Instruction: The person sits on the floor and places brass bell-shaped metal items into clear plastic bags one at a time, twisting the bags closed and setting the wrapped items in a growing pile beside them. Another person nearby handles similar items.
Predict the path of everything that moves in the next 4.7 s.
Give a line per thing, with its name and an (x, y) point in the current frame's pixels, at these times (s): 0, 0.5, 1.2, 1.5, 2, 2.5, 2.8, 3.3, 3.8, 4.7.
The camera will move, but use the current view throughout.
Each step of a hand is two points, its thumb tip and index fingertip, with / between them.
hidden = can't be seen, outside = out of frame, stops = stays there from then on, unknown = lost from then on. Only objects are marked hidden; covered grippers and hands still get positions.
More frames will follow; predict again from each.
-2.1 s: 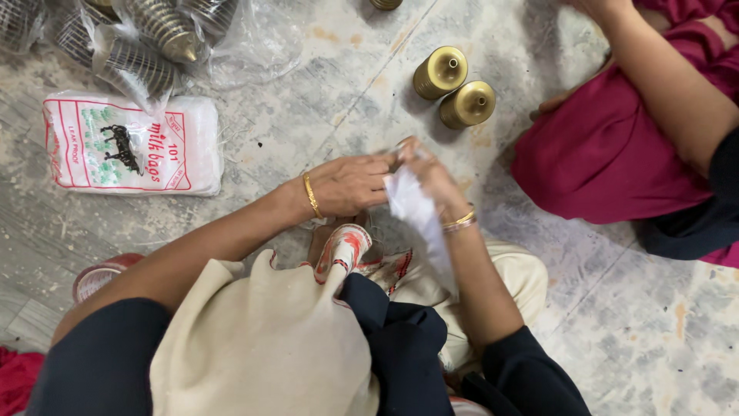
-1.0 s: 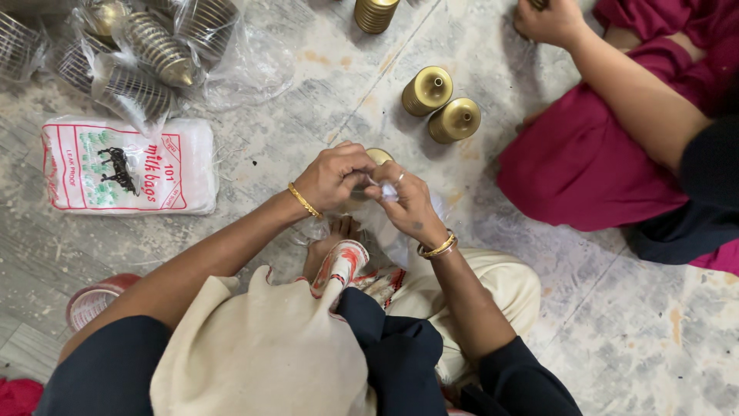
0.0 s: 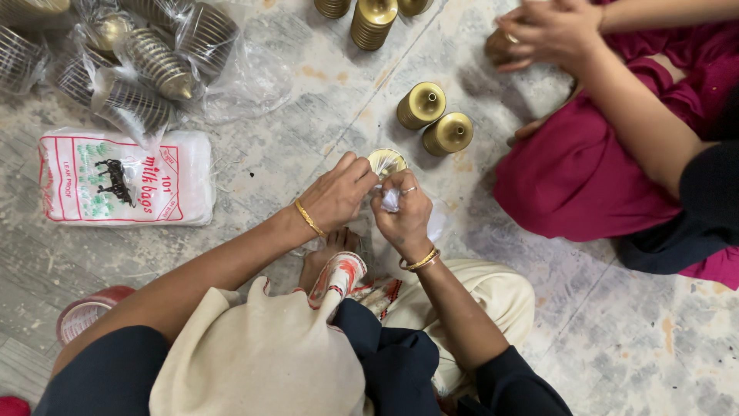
ribbed brass piece in clear bag: (386, 169) (388, 177) (379, 194) (377, 197) (372, 191) (383, 180) (386, 174) (384, 176) (375, 183) (365, 221)
bunch of clear plastic bags: (416, 216) (426, 225) (401, 243) (408, 249) (396, 248) (392, 229) (400, 227) (392, 237) (393, 232) (394, 252)
left hand: (361, 194)/(371, 184) (370, 188)/(374, 180) (368, 207)/(376, 193) (371, 210)/(376, 202) (371, 205)/(376, 193) (354, 203)/(374, 188) (351, 204)/(360, 197) (365, 193)/(370, 165) (355, 220)/(360, 212) (367, 209)/(374, 204)
right hand: (379, 192)/(391, 185) (382, 191)/(389, 164) (399, 190)/(397, 178) (385, 206)/(381, 190) (391, 206)/(391, 185) (412, 195)/(404, 187) (418, 189)/(414, 178) (400, 191)/(396, 189) (398, 185)/(402, 187) (380, 209)/(391, 190)

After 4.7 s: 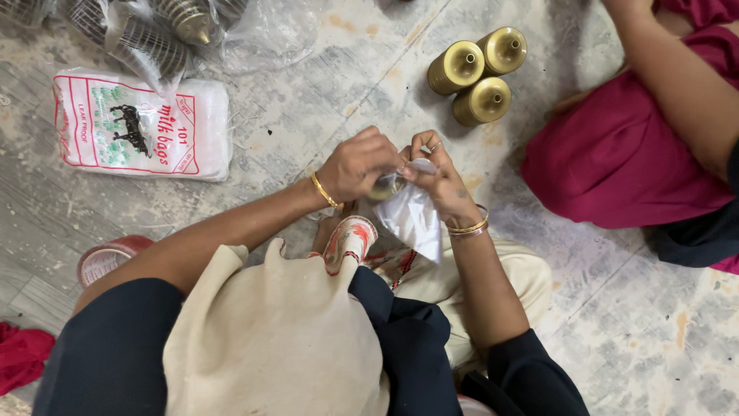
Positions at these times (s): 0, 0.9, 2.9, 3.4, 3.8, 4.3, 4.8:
ribbed brass piece in clear bag: (386, 183) (384, 145) hidden hidden hidden hidden hidden
bunch of clear plastic bags: (412, 216) (409, 194) (414, 176) (404, 182) (389, 176) (393, 181) (398, 180)
left hand: (389, 169)/(397, 165) (387, 159)/(390, 142) unknown
right hand: (401, 171)/(415, 152) (406, 155)/(418, 142) (438, 138)/(447, 133) (424, 138)/(431, 139) (413, 130)/(413, 132) (430, 131)/(420, 141) (437, 130)/(420, 138)

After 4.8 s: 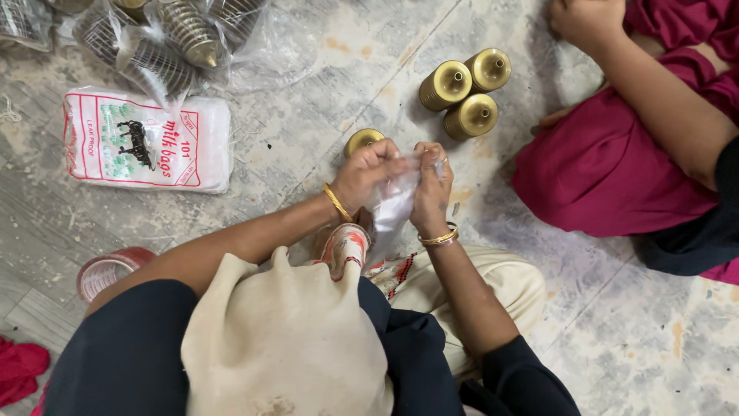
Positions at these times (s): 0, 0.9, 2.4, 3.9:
ribbed brass piece: (365, 147) (358, 149) (354, 192) (371, 188)
bunch of clear plastic bags: (395, 201) (406, 200) (387, 221) (416, 208)
clear plastic bag: hidden (355, 176) (349, 200) (375, 182)
left hand: (406, 168)/(403, 170) (344, 134)/(345, 124) (339, 146)/(343, 151) (359, 181)/(357, 174)
right hand: (433, 151)/(417, 159) (393, 148)/(403, 142) (374, 147)/(376, 153) (416, 137)/(417, 142)

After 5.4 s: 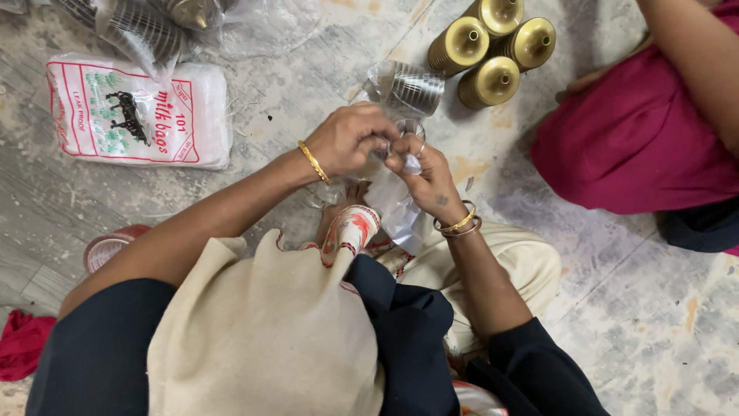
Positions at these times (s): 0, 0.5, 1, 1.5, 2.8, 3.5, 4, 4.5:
ribbed brass piece: (402, 139) (412, 130) (394, 152) (394, 164) (406, 149) (392, 163) (417, 126) (400, 124)
bunch of clear plastic bags: (401, 208) (413, 190) (401, 202) (405, 195) (414, 190) (405, 196) (428, 174) (401, 183)
clear plastic bag: (400, 141) (410, 135) (394, 152) (394, 162) (405, 149) (395, 159) (416, 129) (400, 129)
left hand: (380, 142)/(393, 131) (383, 154)/(394, 146) (385, 153)/(392, 146) (389, 150)/(393, 141) (378, 160)/(391, 150) (394, 150)/(400, 144) (398, 154)/(402, 144) (387, 158)/(392, 138)
right hand: (392, 161)/(393, 159) (409, 154)/(415, 144) (402, 153)/(406, 126) (400, 154)/(412, 135) (422, 136)/(423, 139) (411, 149)/(419, 135) (412, 155)/(427, 145) (412, 145)/(420, 128)

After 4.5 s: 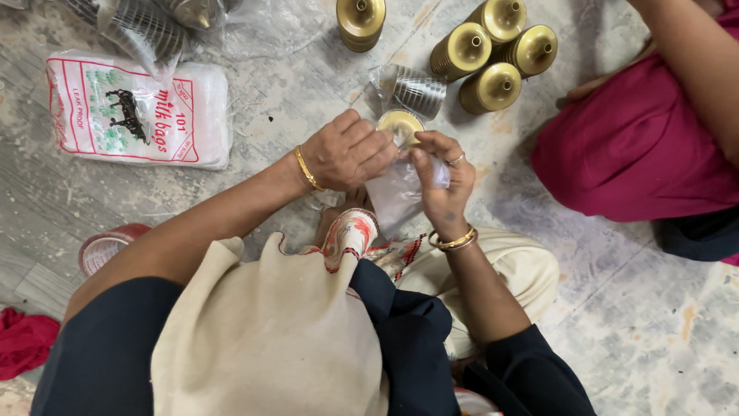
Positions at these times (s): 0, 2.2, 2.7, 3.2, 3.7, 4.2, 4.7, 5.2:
ribbed brass piece in clear bag: (413, 91) (413, 91) (402, 113) hidden hidden hidden hidden hidden
ribbed brass piece: (360, 21) (360, 21) (360, 21) (360, 21) (371, 75) (363, 83) stops
bunch of clear plastic bags: (400, 191) (418, 196) (422, 204) (417, 193) (417, 186) (416, 178) (429, 168) (409, 181)
left hand: (386, 165)/(392, 145) (357, 20)/(350, 4) (382, 139)/(419, 98) (324, 24)/outside (371, 126)/(386, 103) (409, 137)/(407, 105) (429, 154)/(417, 135) (427, 146)/(424, 142)
right hand: (411, 153)/(419, 136) (419, 148)/(423, 152) (413, 157)/(418, 158) (424, 144)/(427, 140) (429, 134)/(439, 131) (439, 129)/(438, 136) (440, 129)/(434, 137) (446, 119)/(431, 126)

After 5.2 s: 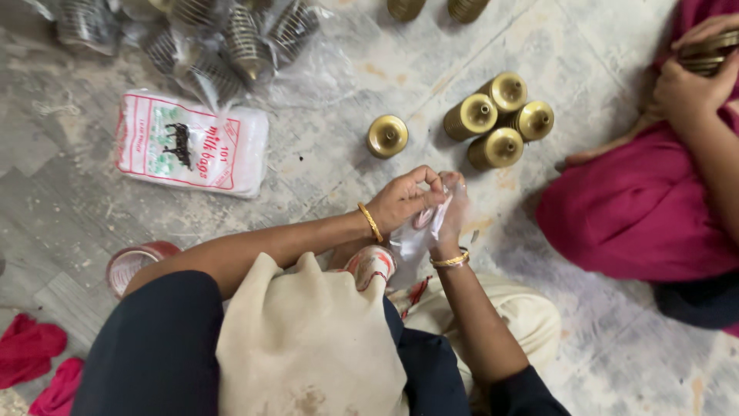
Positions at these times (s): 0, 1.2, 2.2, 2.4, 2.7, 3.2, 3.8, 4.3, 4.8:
ribbed brass piece: (387, 136) (387, 136) (372, 174) (371, 177) (378, 185) (401, 194) (403, 220) (369, 243) (367, 281)
bunch of clear plastic bags: (420, 229) (392, 213) (404, 220) (401, 220) (411, 223) (436, 220) (441, 232) (403, 242) (398, 278)
clear plastic bag: hidden (380, 168) (372, 178) (371, 180) (378, 191) (400, 199) (402, 227) (372, 247) (370, 279)
left hand: (440, 198)/(438, 194) (359, 139)/(366, 125) (360, 142)/(365, 138) (363, 144)/(368, 142) (368, 156)/(377, 162) (382, 179)/(392, 172) (383, 209)/(399, 190) (358, 230)/(367, 219) (352, 264)/(365, 255)
right hand: (458, 176)/(443, 181) (407, 172)/(409, 147) (382, 163)/(387, 142) (373, 163)/(376, 153) (386, 158)/(383, 152) (417, 157)/(419, 152) (424, 187)/(430, 181) (394, 222)/(400, 209) (396, 250)/(401, 244)

